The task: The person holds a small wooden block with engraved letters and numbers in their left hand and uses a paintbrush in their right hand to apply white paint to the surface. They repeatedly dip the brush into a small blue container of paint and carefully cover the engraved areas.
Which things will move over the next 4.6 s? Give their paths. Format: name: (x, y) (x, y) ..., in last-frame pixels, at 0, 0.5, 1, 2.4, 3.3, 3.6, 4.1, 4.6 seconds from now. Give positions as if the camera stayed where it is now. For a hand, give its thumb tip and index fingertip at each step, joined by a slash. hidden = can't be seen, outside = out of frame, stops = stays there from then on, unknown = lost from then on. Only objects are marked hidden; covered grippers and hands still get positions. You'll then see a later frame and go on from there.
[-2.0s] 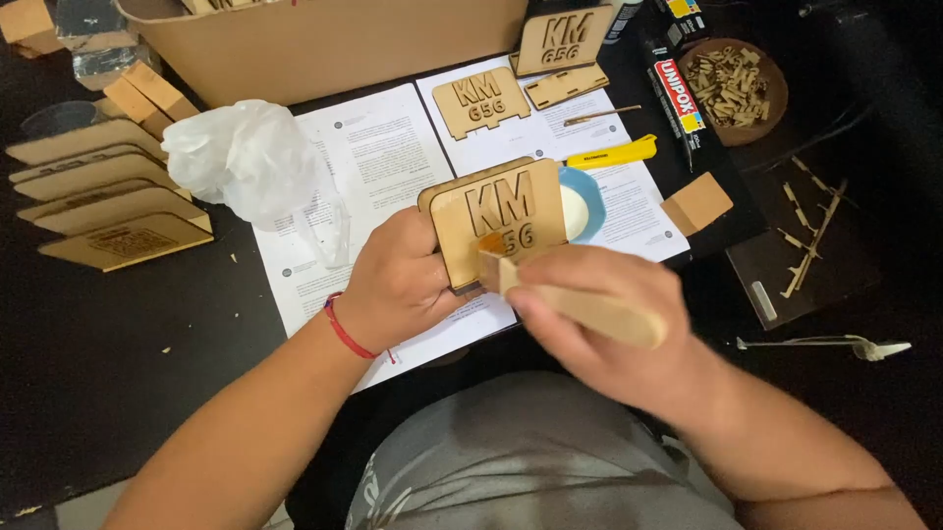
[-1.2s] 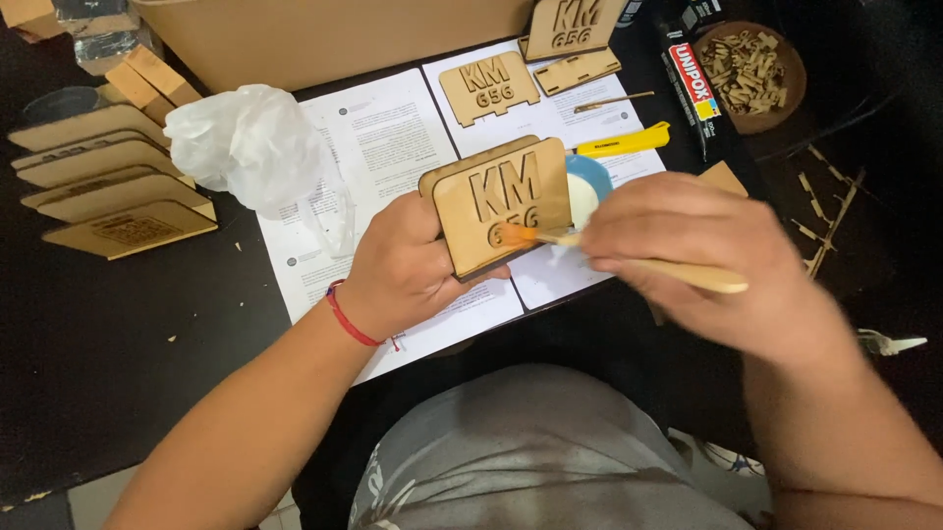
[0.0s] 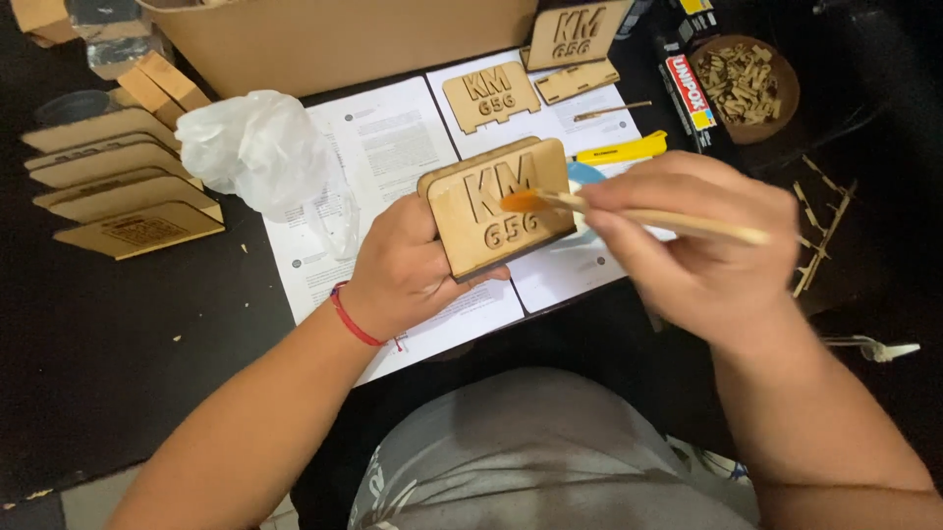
wooden KM 656 napkin holder: (498, 208) (494, 206) (475, 174) (490, 187) (488, 183) (488, 182) (489, 177) (495, 186)
flat paintbrush with wooden handle: (631, 216) (547, 249) (725, 138) (578, 148) (647, 139) (595, 170) (609, 219) (643, 136)
left hand: (505, 271)/(516, 235) (509, 271)/(511, 237) (482, 238)/(489, 202) (476, 228)/(474, 229) (459, 225)/(457, 240) (455, 227)/(440, 255) stops
right hand: (591, 209)/(596, 194) (519, 237)/(503, 220) (678, 136)/(676, 142) (553, 131)/(567, 154) (612, 109)/(633, 141) (555, 145)/(580, 166) (563, 199)/(588, 209) (588, 142)/(610, 127)

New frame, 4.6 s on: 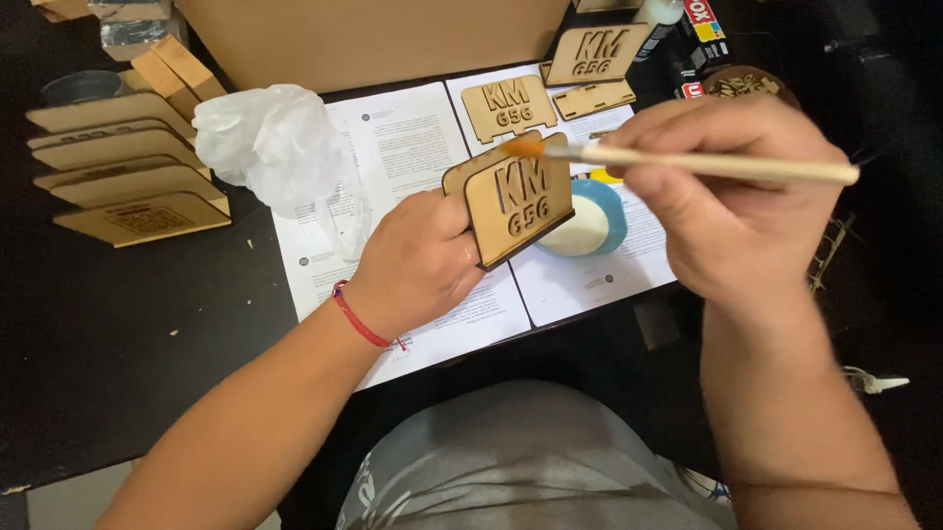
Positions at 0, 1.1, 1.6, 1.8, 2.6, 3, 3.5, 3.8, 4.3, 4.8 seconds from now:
wooden KM 656 napkin holder: (511, 197) (514, 203) (516, 203) (514, 205) (506, 203) (512, 206) (516, 212) (515, 220) (507, 213) (512, 221)
flat paintbrush with wooden handle: (678, 162) (632, 167) (750, 167) (664, 201) (649, 212) (727, 166) (751, 169) (649, 207) (676, 254) (737, 226)
left hand: (473, 238)/(454, 262) (479, 237)/(481, 248) (485, 237)/(489, 249) (485, 239)/(501, 241) (480, 237)/(500, 240) (486, 237)/(495, 248) (477, 239)/(475, 263) (492, 256)/(513, 254) (489, 252)/(516, 249) (498, 265)/(520, 259)
right hand: (622, 163)/(645, 150) (593, 177)/(590, 163) (681, 190)/(696, 172) (610, 213)/(616, 201) (603, 180)/(629, 195) (643, 153)/(679, 165) (656, 134)/(712, 147) (600, 171)/(630, 189) (626, 227)/(648, 234) (675, 198)/(711, 202)

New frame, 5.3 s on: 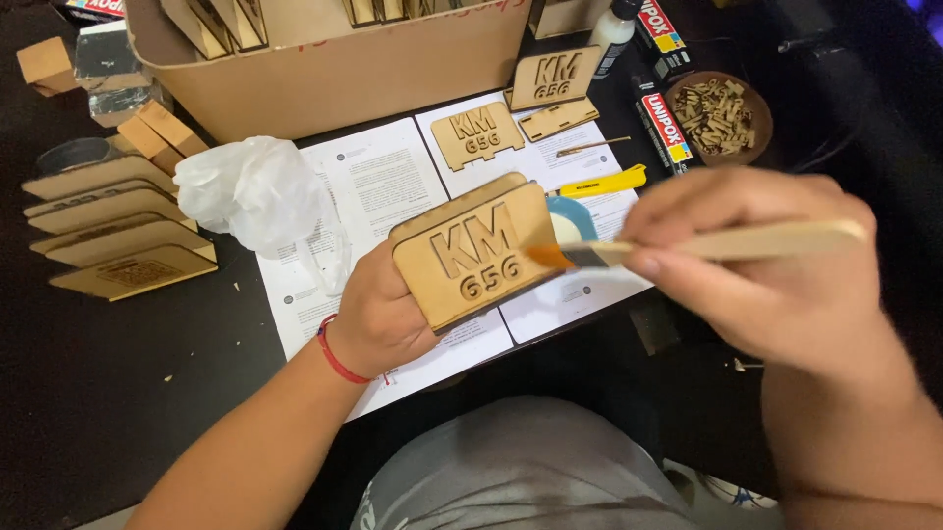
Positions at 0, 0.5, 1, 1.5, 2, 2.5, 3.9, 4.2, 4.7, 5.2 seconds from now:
wooden KM 656 napkin holder: (476, 252) (481, 261) (482, 260) (470, 239) (465, 235) (480, 240) (469, 234) stops
flat paintbrush with wooden handle: (693, 247) (643, 216) (690, 250) (592, 326) (654, 259) (541, 396) (646, 280) (595, 312) (635, 279) (597, 292)
left hand: (476, 305)/(491, 291) (480, 314)/(488, 296) (484, 309)/(495, 287) (470, 285)/(482, 266) (458, 275)/(486, 259) (469, 281)/(487, 262) (471, 279)/(488, 266) (477, 279)/(486, 262) (471, 282)/(479, 269) (486, 290)/(499, 271)
right hand: (630, 251)/(646, 247) (601, 258)/(590, 244) (620, 247)/(629, 237) (550, 304)/(558, 312) (618, 221)/(637, 239) (501, 402)/(507, 388) (611, 246)/(615, 252) (561, 303)/(557, 301) (586, 266)/(596, 260) (550, 278)/(555, 264)

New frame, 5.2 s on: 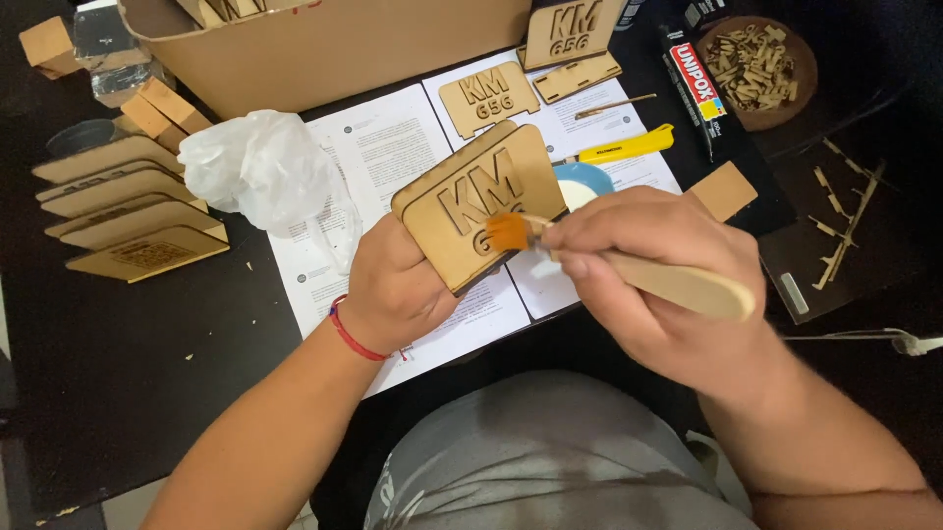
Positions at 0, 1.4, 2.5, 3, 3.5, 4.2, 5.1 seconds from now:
wooden KM 656 napkin holder: (480, 206) (541, 292) (547, 321) (553, 343) (547, 349) (548, 347) (549, 371)
flat paintbrush with wooden handle: (619, 266) (769, 475) (721, 488) (800, 403) (760, 420) (760, 386) (755, 394)
left hand: (499, 265)/(514, 245) (540, 370)/(539, 342) (512, 379)/(507, 396) (526, 390)/(502, 416) (539, 411)/(547, 386) (530, 399)/(514, 415) (565, 407)/(579, 358)
right hand: (567, 251)/(573, 236) outside/(720, 454) (656, 451)/(692, 454) (709, 370)/(766, 345) (686, 389)/(734, 384) (647, 357)/(635, 340) (635, 361)/(614, 326)

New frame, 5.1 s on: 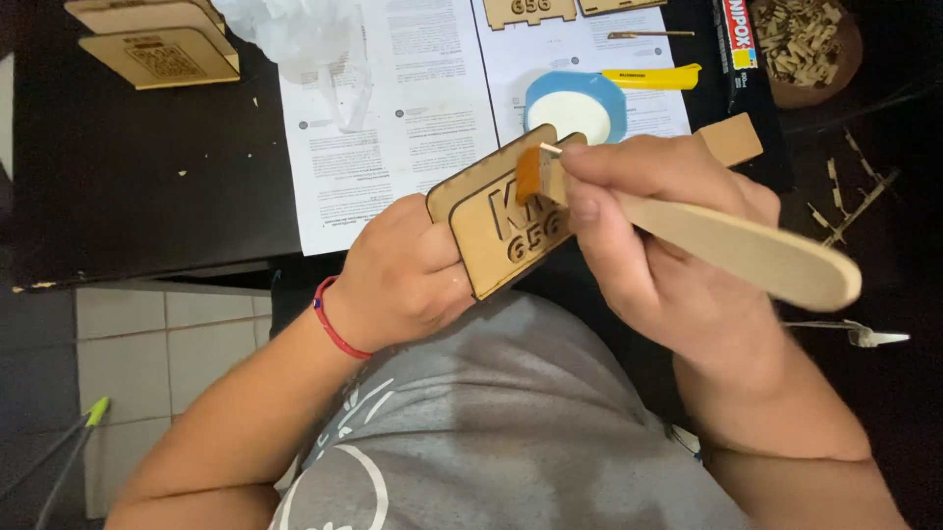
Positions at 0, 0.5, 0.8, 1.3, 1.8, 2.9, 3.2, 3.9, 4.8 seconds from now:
wooden KM 656 napkin holder: (508, 212) (505, 211) (507, 210) (512, 218) (512, 217) (515, 229) (518, 230) (501, 218) (517, 215)
flat paintbrush with wooden handle: (681, 228) (641, 260) (690, 235) (718, 295) (634, 270) (639, 256) (660, 292) (654, 280) (711, 274)
left hand: (515, 252)/(538, 200) (495, 265)/(522, 240) (491, 261)/(513, 250) (494, 270)/(511, 257) (496, 276)/(525, 254) (499, 278)/(520, 270) (501, 280)/(518, 272) (498, 279)/(526, 256) (528, 275)/(569, 217)
right hand: (584, 185)/(574, 154) (576, 251)/(564, 224) (598, 240)/(580, 222) (626, 259)/(609, 255) (569, 268)/(552, 253) (555, 244)/(538, 225) (568, 248)/(561, 228) (574, 263)/(552, 239) (595, 260)/(572, 243)

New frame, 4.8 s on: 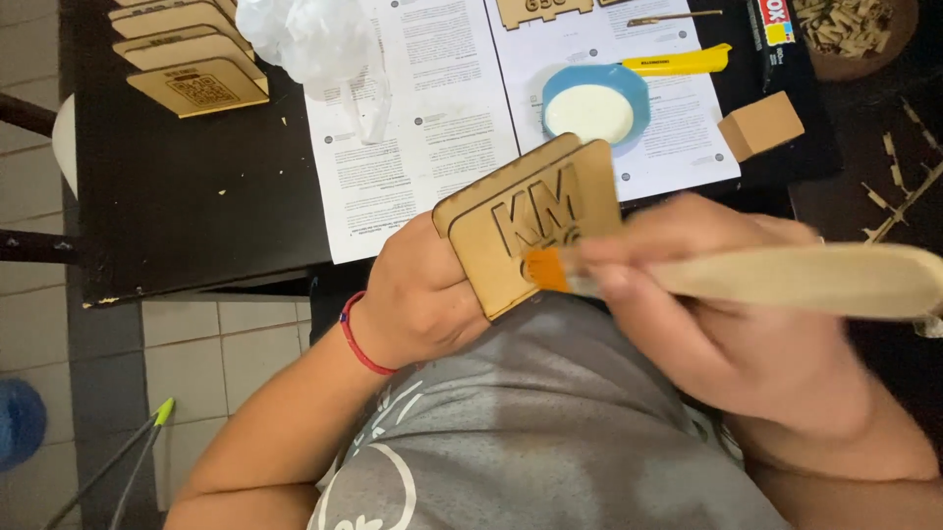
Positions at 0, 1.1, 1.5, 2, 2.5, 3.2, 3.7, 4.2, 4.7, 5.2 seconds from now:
wooden KM 656 napkin holder: (528, 222) (497, 212) (506, 208) (513, 205) (510, 200) (508, 199) (503, 196) stops
flat paintbrush with wooden handle: (732, 275) (670, 230) (707, 271) (667, 322) (688, 291) (708, 297) (711, 312) (648, 325) (649, 332) (718, 270)
left hand: (540, 282)/(582, 221) (520, 256)/(544, 200) (520, 254)/(559, 202) (506, 264)/(531, 247) (487, 251)/(479, 267) (493, 249)/(501, 249) (480, 245)/(484, 258) (488, 255)/(496, 252) (489, 244)/(515, 228) (499, 246)/(525, 232)
right hand: (609, 265)/(585, 247) (604, 212)/(602, 191) (620, 251)/(608, 244) (594, 303)/(579, 281) (604, 275)/(593, 259) (629, 262)/(626, 251) (649, 294)/(642, 261) (581, 308)/(566, 282) (579, 329)/(564, 301) (641, 264)/(637, 239)

